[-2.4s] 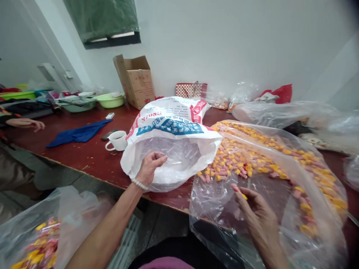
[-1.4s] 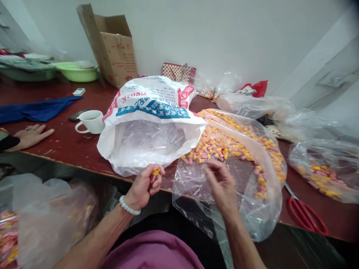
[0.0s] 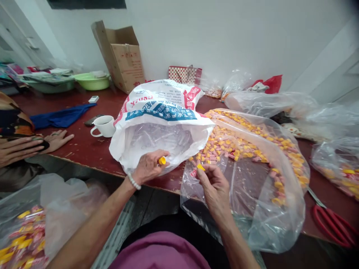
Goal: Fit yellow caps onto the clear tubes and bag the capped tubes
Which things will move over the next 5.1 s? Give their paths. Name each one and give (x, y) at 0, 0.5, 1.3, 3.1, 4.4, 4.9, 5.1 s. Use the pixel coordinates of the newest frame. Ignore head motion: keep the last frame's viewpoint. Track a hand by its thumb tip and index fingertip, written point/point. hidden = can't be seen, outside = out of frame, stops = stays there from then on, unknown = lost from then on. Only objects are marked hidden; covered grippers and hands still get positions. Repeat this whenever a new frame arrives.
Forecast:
yellow cap with pink insert: (162, 161) (162, 178) (111, 145) (147, 178) (123, 193) hidden hidden
clear plastic tube: (159, 163) (160, 185) hidden hidden hidden hidden hidden
yellow cap with pink insert: (198, 170) (177, 176) (119, 141) (154, 176) (131, 187) hidden hidden
clear plastic tube: (169, 161) (172, 183) hidden hidden hidden hidden hidden
clear plastic tube: hidden hidden hidden (163, 173) (136, 190) hidden hidden
left hand: (168, 163)/(172, 156) (177, 185)/(179, 183) (132, 143)/(127, 141) (159, 186)/(160, 175) (140, 192)/(144, 178) outside/(6, 218) unknown
right hand: (199, 170)/(200, 171) (169, 199)/(178, 175) (228, 166)/(228, 164) unknown

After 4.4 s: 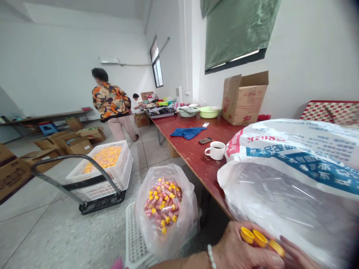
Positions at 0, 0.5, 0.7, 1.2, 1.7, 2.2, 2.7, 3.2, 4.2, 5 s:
yellow cap with pink insert: hidden hidden hidden outside outside outside (285, 245) (250, 182) outside (169, 174)
clear plastic tube: hidden hidden hidden hidden hidden outside (278, 249) (291, 262) outside hidden
yellow cap with pink insert: hidden hidden hidden hidden hidden hidden hidden hidden outside (179, 171)
left hand: (287, 266)/(275, 240) (170, 176)/(168, 180) unknown

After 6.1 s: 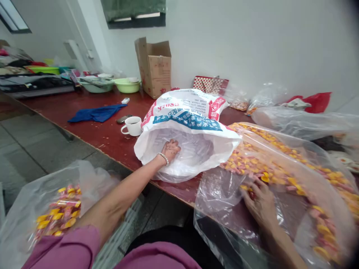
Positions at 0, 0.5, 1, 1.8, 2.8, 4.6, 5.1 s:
yellow cap with pink insert: (246, 189) (226, 186) (193, 193) (177, 168) (190, 167) (64, 178) hidden
clear plastic tube: hidden (181, 168) (189, 202) (176, 175) (185, 168) hidden hidden
yellow cap with pink insert: hidden hidden hidden hidden (237, 182) (89, 165) hidden
clear plastic tube: hidden hidden hidden hidden (197, 170) (89, 177) hidden
left hand: (175, 150)/(180, 153) (185, 172)/(181, 166) (191, 198)/(193, 198) (182, 165)/(184, 170) (199, 174)/(199, 168) (96, 174)/(97, 162) unknown
right hand: (244, 187)/(243, 184) (228, 187)/(232, 183) (181, 211)/(192, 190) (291, 203)/(290, 199) (240, 182)/(244, 178) unknown

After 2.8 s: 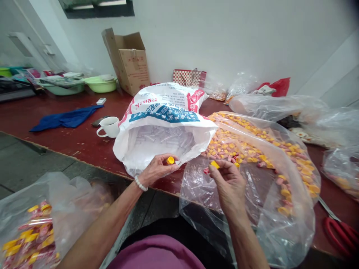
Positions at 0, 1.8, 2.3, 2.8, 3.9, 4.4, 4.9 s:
yellow cap with pink insert: (171, 160) (20, 194) hidden hidden hidden hidden hidden
yellow cap with pink insert: (212, 167) (53, 175) hidden hidden hidden hidden hidden
clear plastic tube: (177, 162) (54, 188) hidden hidden hidden hidden hidden
yellow cap with pink insert: hidden hidden hidden hidden (172, 186) (166, 141) (173, 146)
clear plastic tube: hidden hidden hidden hidden (167, 191) (162, 145) hidden
yellow cap with pink insert: hidden hidden hidden hidden hidden (234, 169) (220, 170)
left hand: (179, 166)/(180, 160) (62, 183)/(63, 171) unknown

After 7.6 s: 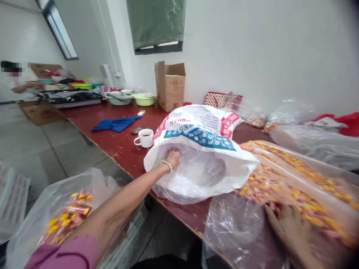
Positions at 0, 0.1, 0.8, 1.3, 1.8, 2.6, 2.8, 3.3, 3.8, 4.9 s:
yellow cap with pink insert: hidden hidden hidden (244, 230) (204, 221) (178, 173) (184, 164) (186, 177) (192, 215) hidden
clear plastic tube: hidden hidden hidden hidden (195, 226) (177, 178) (178, 185) (183, 205) (189, 234) (182, 235)
yellow cap with pink insert: hidden hidden hidden hidden hidden hidden hidden (237, 223) (215, 220) (195, 221)
clear plastic tube: hidden hidden hidden hidden hidden hidden hidden (196, 184) (202, 232) (189, 239)
left hand: (180, 160)/(182, 155) (181, 155)/(180, 149) (184, 172)/(187, 169) (195, 198)/(199, 187) (214, 243)/(202, 235) (182, 167)/(184, 170) (188, 171)/(188, 167) (201, 185)/(198, 176) (211, 226)/(213, 229) (197, 211)/(200, 222)

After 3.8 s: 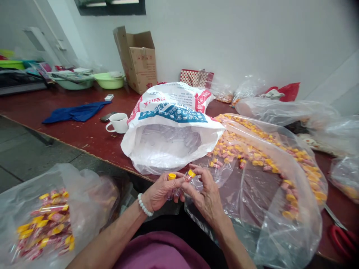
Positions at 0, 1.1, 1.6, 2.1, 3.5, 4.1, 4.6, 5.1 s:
yellow cap with pink insert: (190, 175) (174, 180) hidden hidden hidden hidden hidden hidden
clear plastic tube: (181, 186) (171, 193) hidden hidden hidden hidden hidden hidden
yellow cap with pink insert: hidden hidden hidden hidden (193, 173) (185, 177) (147, 135) (162, 146)
clear plastic tube: hidden hidden hidden hidden (181, 178) (180, 184) (167, 163) (158, 148)
left hand: (187, 179)/(190, 182) (175, 172)/(179, 180) unknown
right hand: (185, 183)/(191, 173) (164, 210)/(175, 172) (228, 173)/(233, 173) (217, 165)/(215, 159) (197, 174)/(197, 175) (178, 192)/(180, 179) (243, 167)/(241, 163) (241, 164)/(239, 160)

